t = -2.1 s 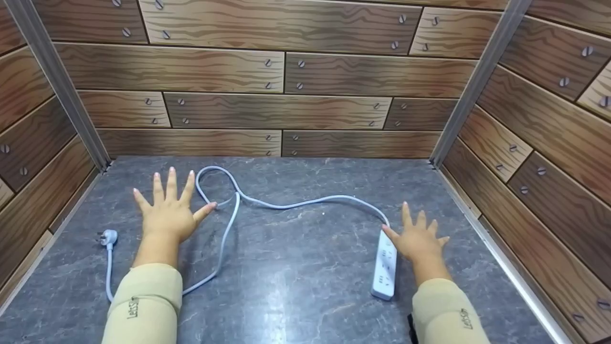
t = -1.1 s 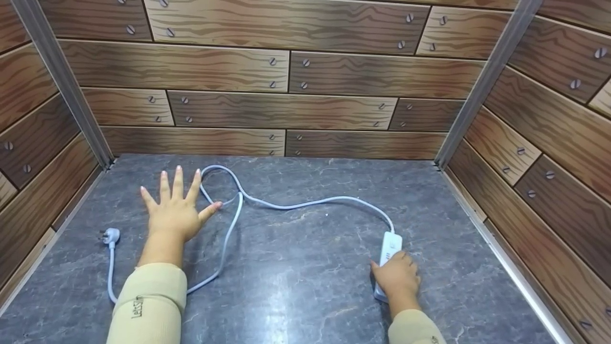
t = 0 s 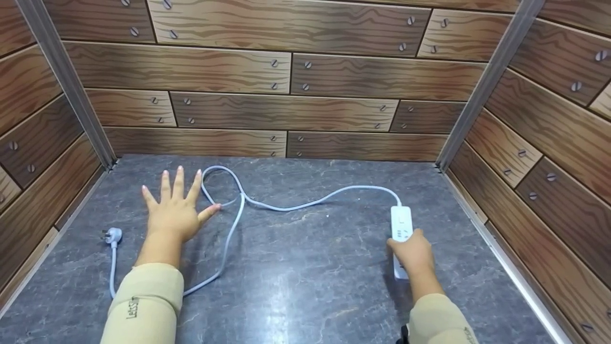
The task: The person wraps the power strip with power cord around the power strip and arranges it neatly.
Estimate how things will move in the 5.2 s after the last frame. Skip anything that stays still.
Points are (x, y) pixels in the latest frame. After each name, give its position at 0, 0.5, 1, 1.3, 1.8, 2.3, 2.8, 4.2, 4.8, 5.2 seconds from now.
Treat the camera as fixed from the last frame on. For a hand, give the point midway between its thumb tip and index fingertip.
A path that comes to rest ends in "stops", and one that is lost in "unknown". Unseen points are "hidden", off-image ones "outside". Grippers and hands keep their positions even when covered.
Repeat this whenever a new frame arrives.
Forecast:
white power strip with cord: (403, 241) (391, 228) (374, 222) (353, 222) (310, 221) (302, 227) (306, 222) (296, 207) (328, 195) (336, 206)
left hand: (224, 193) (256, 194) (298, 208) (309, 208) (310, 208) (301, 209) (306, 203) (319, 228) (332, 255) (326, 252)
right hand: (409, 241) (397, 227) (376, 220) (356, 219) (323, 233) (312, 237) (313, 239) (306, 226) (339, 212) (358, 216)

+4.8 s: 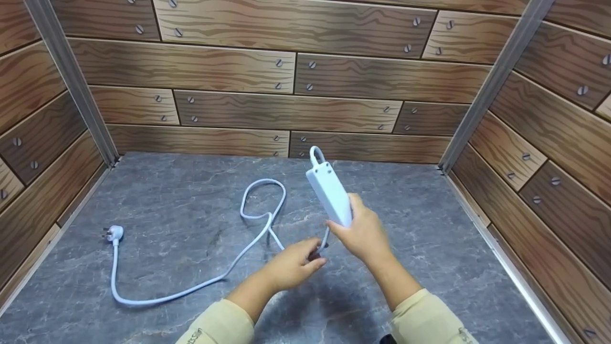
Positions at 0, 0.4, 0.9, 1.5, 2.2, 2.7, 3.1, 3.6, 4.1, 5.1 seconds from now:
white power strip with cord: (331, 196) (339, 207) (345, 232) (334, 248) (324, 234) (310, 237) (309, 240) (339, 202) (358, 196) (369, 182)
left hand: (335, 256) (328, 253) (320, 242) (307, 225) (297, 206) (301, 209) (299, 221) (257, 263) (237, 250) (250, 154)
right hand: (342, 213) (361, 218) (365, 227) (352, 240) (335, 240) (326, 235) (321, 242) (354, 211) (370, 204) (382, 194)

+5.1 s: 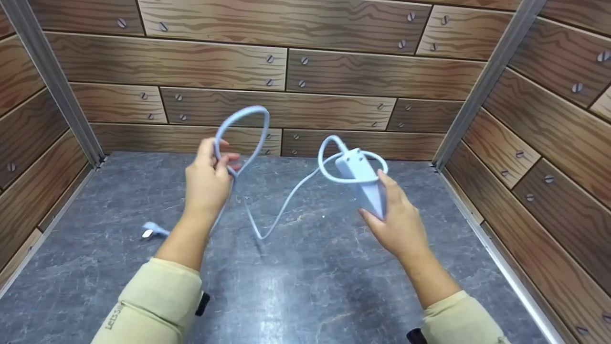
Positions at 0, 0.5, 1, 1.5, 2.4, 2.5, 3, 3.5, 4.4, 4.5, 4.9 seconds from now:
white power strip with cord: (364, 183) (380, 171) (375, 175) (380, 171) (331, 212) (325, 217) (311, 242) (324, 226) (314, 251) (312, 249) (314, 222)
left hand: (240, 156) (228, 116) (202, 138) (166, 190) (228, 204) (243, 198) (309, 211) (303, 228) (295, 215) stops
right hand: (377, 195) (391, 182) (388, 185) (392, 185) (347, 223) (342, 228) (322, 246) (340, 233) (335, 244) (333, 244) (333, 233)

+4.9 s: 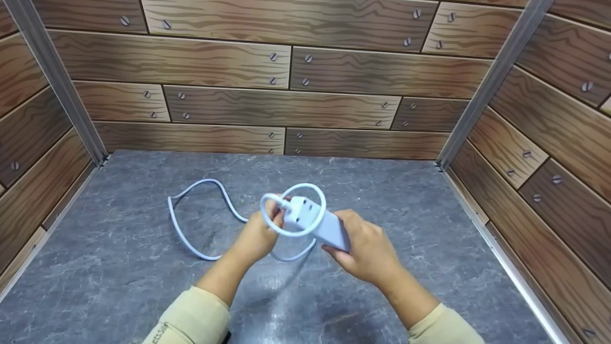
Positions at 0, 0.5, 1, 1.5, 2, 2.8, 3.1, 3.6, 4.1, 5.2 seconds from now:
white power strip with cord: (318, 223) (330, 211) (347, 205) (357, 217) (359, 239) (328, 272) (329, 264) (324, 234) (332, 210) (377, 197)
left hand: (298, 213) (315, 228) (326, 241) (324, 238) (322, 239) (333, 231) (343, 220) (345, 240) (348, 241) (303, 232)
right hand: (337, 234) (348, 224) (367, 221) (379, 227) (367, 237) (345, 265) (339, 263) (339, 238) (345, 223) (388, 211)

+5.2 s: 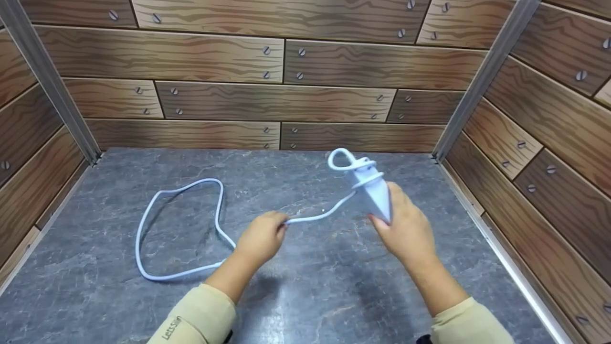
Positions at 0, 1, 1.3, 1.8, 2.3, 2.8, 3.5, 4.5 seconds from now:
white power strip with cord: (372, 190) (360, 220) (349, 233) (342, 242) (344, 231) (340, 239) (334, 259) (328, 253)
left hand: (299, 227) (308, 232) (313, 222) (305, 213) (307, 230) (331, 249) (325, 234) (325, 225)
right hand: (384, 204) (378, 229) (365, 237) (358, 246) (362, 240) (355, 243) (345, 256) (340, 250)

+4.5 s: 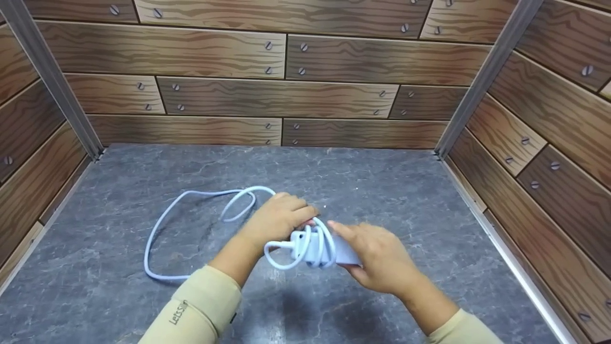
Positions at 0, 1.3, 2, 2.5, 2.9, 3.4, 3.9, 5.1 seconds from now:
white power strip with cord: (329, 248) (317, 244) (321, 224) (339, 205) (362, 195) (384, 192) (382, 199) (357, 235)
right hand: (342, 246) (329, 246) (336, 229) (351, 214) (373, 203) (390, 202) (386, 210) (375, 239)

